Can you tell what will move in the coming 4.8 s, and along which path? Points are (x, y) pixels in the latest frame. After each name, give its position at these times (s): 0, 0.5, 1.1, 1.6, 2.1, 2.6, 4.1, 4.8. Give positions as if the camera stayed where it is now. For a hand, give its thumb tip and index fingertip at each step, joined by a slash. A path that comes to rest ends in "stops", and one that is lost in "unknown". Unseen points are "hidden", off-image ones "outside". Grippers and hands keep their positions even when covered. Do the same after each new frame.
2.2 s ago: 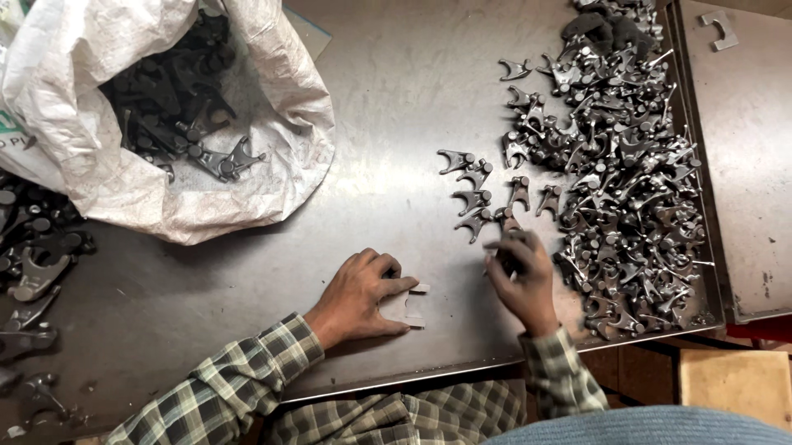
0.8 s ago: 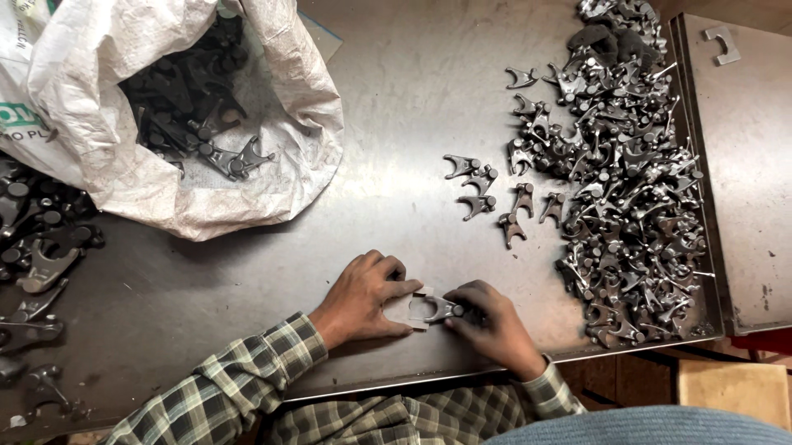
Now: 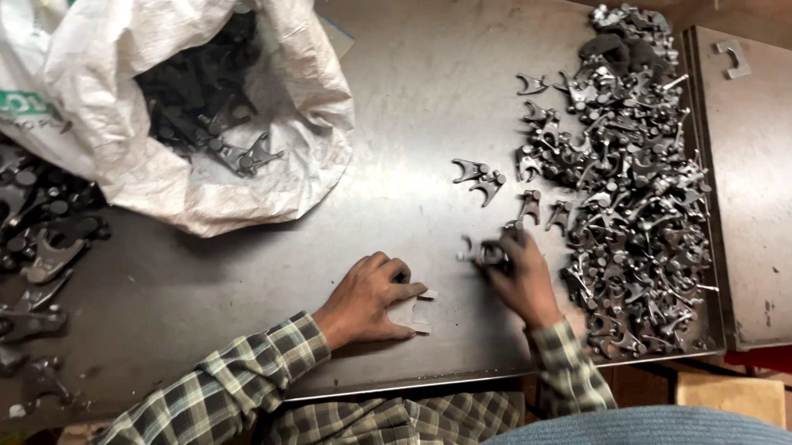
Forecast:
metal shift fork: (483, 253) (443, 315) hidden hidden hidden hidden hidden hidden
metal shift fork: (514, 230) (514, 230) (514, 230) (526, 235) (481, 324) (474, 327) hidden hidden
metal shift fork: (469, 171) (469, 171) (469, 171) (469, 171) (469, 171) (469, 171) (469, 171) (465, 213)
right hand: (480, 260)/(487, 240) (451, 326)/(450, 302) (524, 287)/(528, 278) (503, 239)/(521, 225) (489, 317)/(489, 305) (490, 333)/(491, 309) (417, 229)/(420, 201) (449, 198)/(450, 174)

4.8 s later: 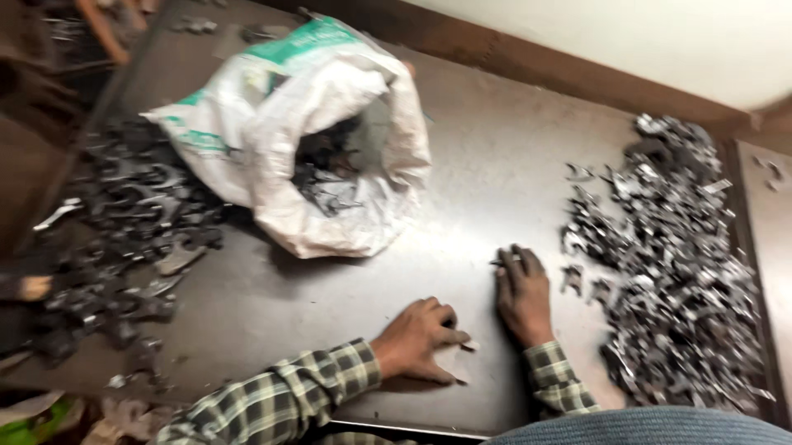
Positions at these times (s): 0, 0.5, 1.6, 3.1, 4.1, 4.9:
metal shift fork: (512, 278) (507, 305) (500, 364) hidden hidden hidden
metal shift fork: (538, 256) (538, 256) (538, 256) (499, 366) hidden hidden
metal shift fork: (572, 278) (572, 278) (572, 278) (572, 278) (572, 278) (560, 308)
right hand: (498, 263)/(502, 242) (533, 330)/(530, 300) (501, 382)/(511, 359) (496, 379)/(503, 358) (552, 349)/(561, 309) (557, 334)/(560, 322)

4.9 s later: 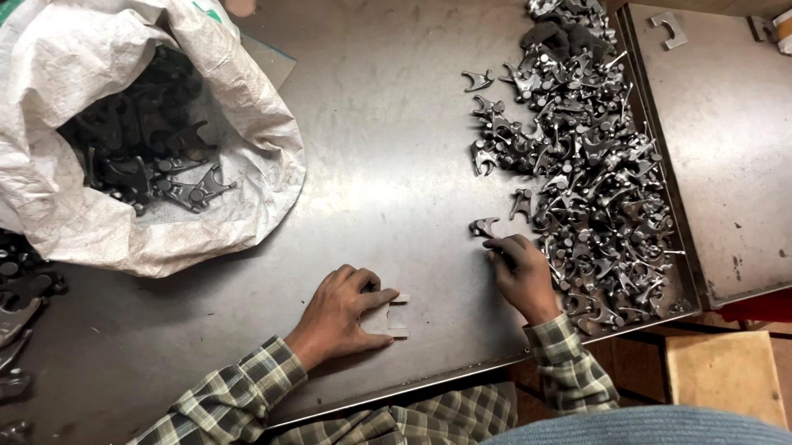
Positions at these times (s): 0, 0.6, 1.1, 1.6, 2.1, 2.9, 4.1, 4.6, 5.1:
metal shift fork: (484, 227) (471, 257) (435, 311) (414, 313) (442, 318) hidden hidden hidden hidden
left hand: (386, 342)/(393, 295) (387, 340)/(395, 294) (387, 340)/(393, 293) (387, 341)/(394, 293) (390, 336)/(394, 290) (387, 342)/(395, 295) (390, 344)/(401, 288) (392, 305)/(418, 279) (387, 341)/(396, 288)
right hand: (488, 252)/(489, 240) (479, 261)/(478, 247) (440, 318)/(444, 297) (421, 321)/(422, 302) (448, 327)/(443, 303) (445, 76)/(460, 51) (457, 266)/(466, 240) (431, 322)/(437, 297) (427, 325)/(429, 301)

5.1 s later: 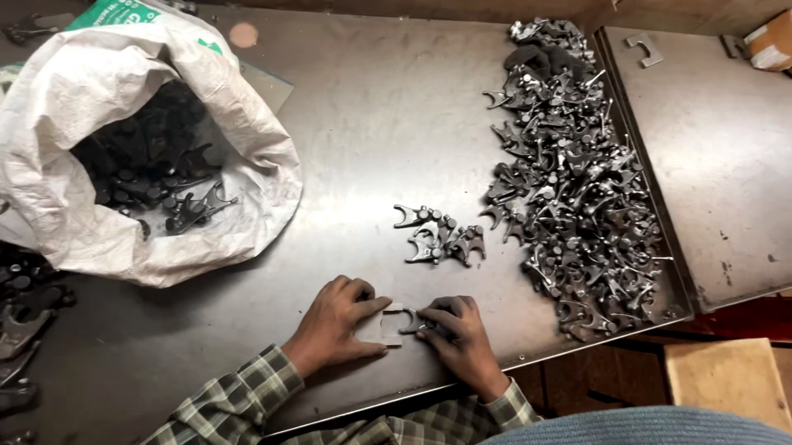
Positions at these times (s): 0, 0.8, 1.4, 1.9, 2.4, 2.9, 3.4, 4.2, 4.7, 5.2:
metal shift fork: (424, 251) (422, 250) (421, 324) (410, 324) (412, 324) (430, 325) (441, 332) hidden hidden hidden
metal shift fork: (457, 248) (457, 248) (457, 248) (457, 248) (457, 248) (457, 248) (457, 248) (457, 248) (457, 248) (441, 267)
left hand: (381, 352)/(389, 300) (380, 352)/(388, 303) (382, 352)/(388, 304) (383, 352)/(389, 304) (382, 351)/(389, 303) (382, 352)/(388, 305) (382, 351)/(389, 303) (389, 341)/(378, 312) (387, 346)/(391, 301) (384, 349)/(390, 302)
right hand: (421, 336)/(422, 312) (428, 267)/(436, 244) (428, 331)/(426, 310) (421, 333)/(417, 312) (420, 333)/(418, 309) (433, 335)/(428, 320) (454, 327)/(434, 337) (349, 279)/(333, 278) (497, 264)/(504, 257) (440, 286)/(444, 271)

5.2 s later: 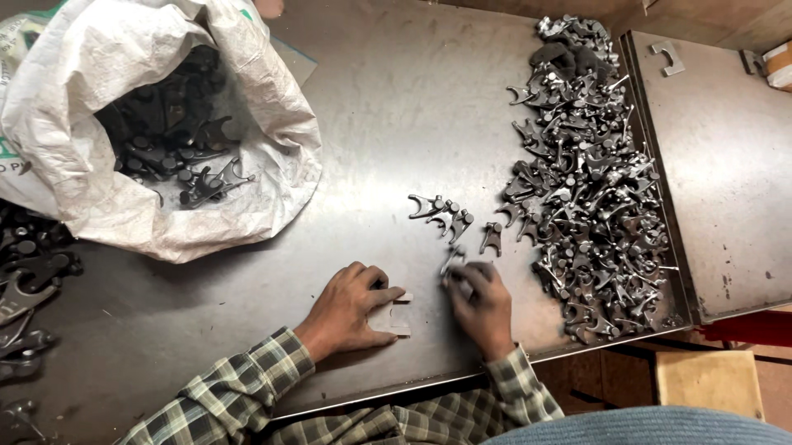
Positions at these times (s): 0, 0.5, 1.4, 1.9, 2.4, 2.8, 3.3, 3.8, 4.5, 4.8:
metal shift fork: (426, 206) (426, 206) (426, 206) (426, 206) (426, 206) (426, 206) (426, 206) (424, 234) (422, 273) (442, 302)
metal shift fork: (459, 225) (459, 225) (459, 225) (459, 225) (459, 225) (459, 225) (459, 225) (465, 241) (474, 264) (478, 274)
metal shift fork: (453, 261) (438, 287) (432, 318) (438, 320) hidden hidden hidden hidden hidden hidden
metal shift fork: hidden hidden (446, 294) (446, 294) (446, 299) (425, 319) (431, 316) (336, 192) hidden hidden
right hand: (449, 280)/(455, 265) (432, 301)/(449, 269) (433, 327)/(435, 305) (444, 325)/(445, 302) (452, 315)/(454, 291) (431, 331)/(430, 305) (437, 330)/(443, 307) (373, 222)/(382, 181) (440, 279)/(428, 264) (452, 312)/(451, 291)

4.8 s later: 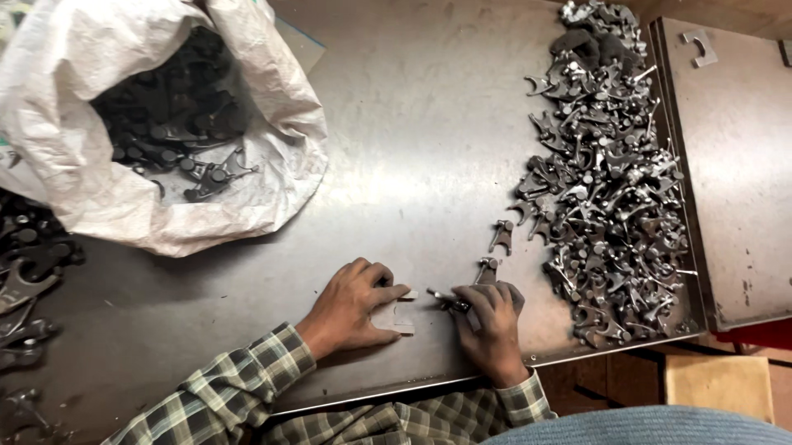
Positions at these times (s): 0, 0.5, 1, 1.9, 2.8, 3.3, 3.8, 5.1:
metal shift fork: (448, 300) (434, 330) (437, 313) hidden hidden hidden hidden hidden
metal shift fork: (449, 213) (449, 213) (449, 213) (449, 213) (530, 313) hidden hidden hidden
metal shift fork: (486, 272) (486, 273) (486, 273) (486, 273) (486, 273) (481, 283) (451, 310) hidden
right hand: (458, 310)/(458, 289) (441, 344)/(442, 322) (443, 323)/(448, 302) (505, 310)/(503, 295) (506, 302)/(513, 302) (495, 291)/(483, 267) (453, 317)/(463, 295) (521, 253)/(502, 222)

